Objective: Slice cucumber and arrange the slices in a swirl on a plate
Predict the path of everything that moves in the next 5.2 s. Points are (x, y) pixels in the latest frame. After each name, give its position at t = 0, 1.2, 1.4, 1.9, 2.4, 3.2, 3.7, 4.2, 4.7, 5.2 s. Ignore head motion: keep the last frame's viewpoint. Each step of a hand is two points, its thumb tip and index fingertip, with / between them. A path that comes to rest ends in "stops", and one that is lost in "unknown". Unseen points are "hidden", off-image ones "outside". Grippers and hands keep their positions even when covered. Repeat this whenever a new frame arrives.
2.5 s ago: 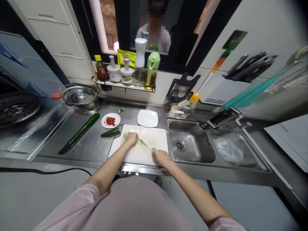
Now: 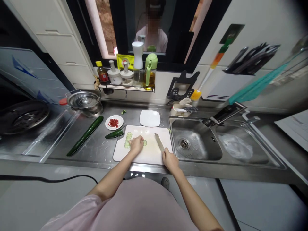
kitchen knife with black handle: (162, 147) (160, 147) (160, 147) (160, 147) (164, 146) (169, 144) (167, 140) stops
thin cucumber slice: (144, 142) (127, 146) stops
left hand: (141, 142)/(143, 141) (124, 147)/(125, 145) (123, 147)/(124, 145) (123, 147)/(125, 146) (128, 145)/(128, 144) (142, 140)/(142, 139) (141, 136)/(140, 133) (140, 125)/(136, 122) (143, 123)/(140, 121) (141, 125)/(140, 124)

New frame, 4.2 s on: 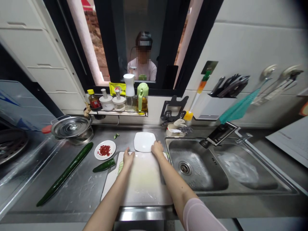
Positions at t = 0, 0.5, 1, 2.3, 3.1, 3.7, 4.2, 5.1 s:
white square plate: (145, 142) (145, 141) (145, 143) (141, 173) (140, 172) (140, 174) stops
thin cucumber slice: (117, 183) (117, 183) (117, 183) (117, 183) (117, 183) (117, 183) (117, 183) (130, 179)
left hand: (133, 151)/(129, 146) (137, 148)/(134, 145) (135, 152)/(133, 149) (130, 183)/(127, 177) (131, 182)/(127, 176) (116, 185)/(114, 179) (115, 185)/(113, 183) (129, 174)/(127, 171)
right hand: (154, 146)/(155, 143) (154, 147)/(154, 145) (153, 146)/(155, 145) (153, 177)/(155, 176) (154, 176)/(155, 172) (157, 175)/(159, 168) (154, 179)/(153, 173) (142, 172)/(141, 169)

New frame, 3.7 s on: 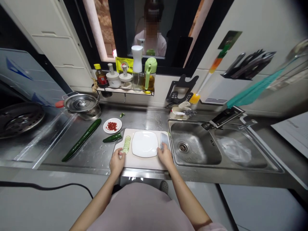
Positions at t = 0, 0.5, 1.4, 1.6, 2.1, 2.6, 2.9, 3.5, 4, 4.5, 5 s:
thin cucumber slice: (125, 151) (125, 151) (137, 145) (140, 144) (142, 146) (143, 146) (145, 147) (145, 147) (145, 144) (146, 140) (145, 136)
left hand: (124, 153)/(122, 149) (123, 153)/(121, 152) (136, 143)/(134, 141) (139, 143)/(137, 140) (141, 145)/(140, 142) (140, 144)/(141, 143) (140, 145)/(142, 144) (142, 143)/(140, 139) (144, 140)/(141, 135) (144, 136)/(143, 131) (143, 135)/(144, 130)
right hand: (159, 148)/(161, 143) (156, 151)/(156, 147) (147, 143)/(146, 141) (142, 142)/(141, 141) (142, 141)/(143, 143) (142, 142)/(143, 144) (143, 143)/(143, 145) (144, 145)/(144, 146) (146, 143)/(146, 144) (146, 138)/(147, 141) (146, 136)/(147, 137)

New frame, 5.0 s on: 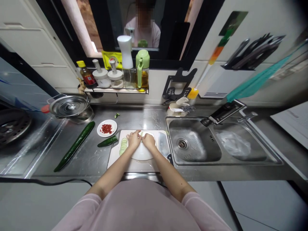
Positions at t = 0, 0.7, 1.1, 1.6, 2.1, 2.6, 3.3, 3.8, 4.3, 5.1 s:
thin cucumber slice: (122, 152) (122, 152) (122, 152) (122, 152) (122, 152) (122, 152) (122, 152) (122, 152) (124, 151) (137, 145)
left hand: (140, 136)/(141, 131) (141, 136)/(142, 133) (141, 135)/(142, 132) (141, 135)/(142, 132) (141, 135)/(142, 132) (126, 144)/(126, 140) (119, 155)/(118, 153) (121, 154)/(120, 153) (125, 150)/(123, 150) (138, 145)/(136, 140)
right hand: (143, 137)/(144, 137) (144, 138)/(145, 137) (143, 139)/(144, 138) (144, 139)/(143, 139) (145, 139)/(146, 137) (154, 142)/(153, 141) (154, 145)/(152, 144) (153, 146)/(151, 145) (151, 146)/(150, 145) (139, 144)/(139, 145)

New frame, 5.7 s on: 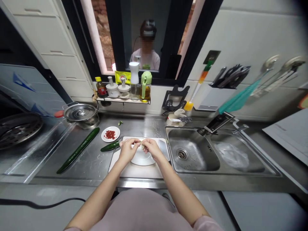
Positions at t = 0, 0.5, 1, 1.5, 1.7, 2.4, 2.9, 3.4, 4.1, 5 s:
thin cucumber slice: (142, 146) (143, 147) (144, 148) (144, 151) (145, 153) (145, 148) (142, 143) stops
right hand: (142, 143)/(142, 144) (143, 144)/(143, 145) (144, 145)/(143, 146) (143, 148)/(143, 150) (145, 151)/(144, 152) (144, 147)/(144, 148) (145, 142)/(145, 142) (145, 141)/(144, 141) (145, 141)/(144, 141) (148, 142)/(149, 142)

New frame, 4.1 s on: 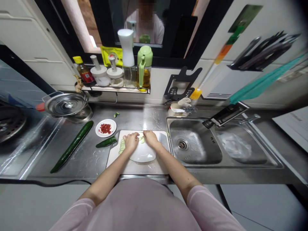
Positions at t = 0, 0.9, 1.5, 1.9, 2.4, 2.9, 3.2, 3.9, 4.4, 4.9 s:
left hand: (137, 138)/(139, 136) (137, 138)/(139, 137) (142, 136)/(140, 136) (142, 136)/(140, 136) (142, 136)/(141, 136) (142, 136)/(142, 136) (142, 136)/(142, 136) (135, 137)/(137, 137) (133, 148)/(134, 147) (137, 145)/(139, 141)
right hand: (144, 136)/(144, 135) (148, 137)/(148, 136) (147, 137)/(148, 136) (147, 137)/(148, 136) (151, 137)/(151, 138) (156, 141)/(155, 143) (158, 144)/(157, 145) (155, 147)/(154, 146) (145, 145)/(144, 141) (144, 145)/(144, 141)

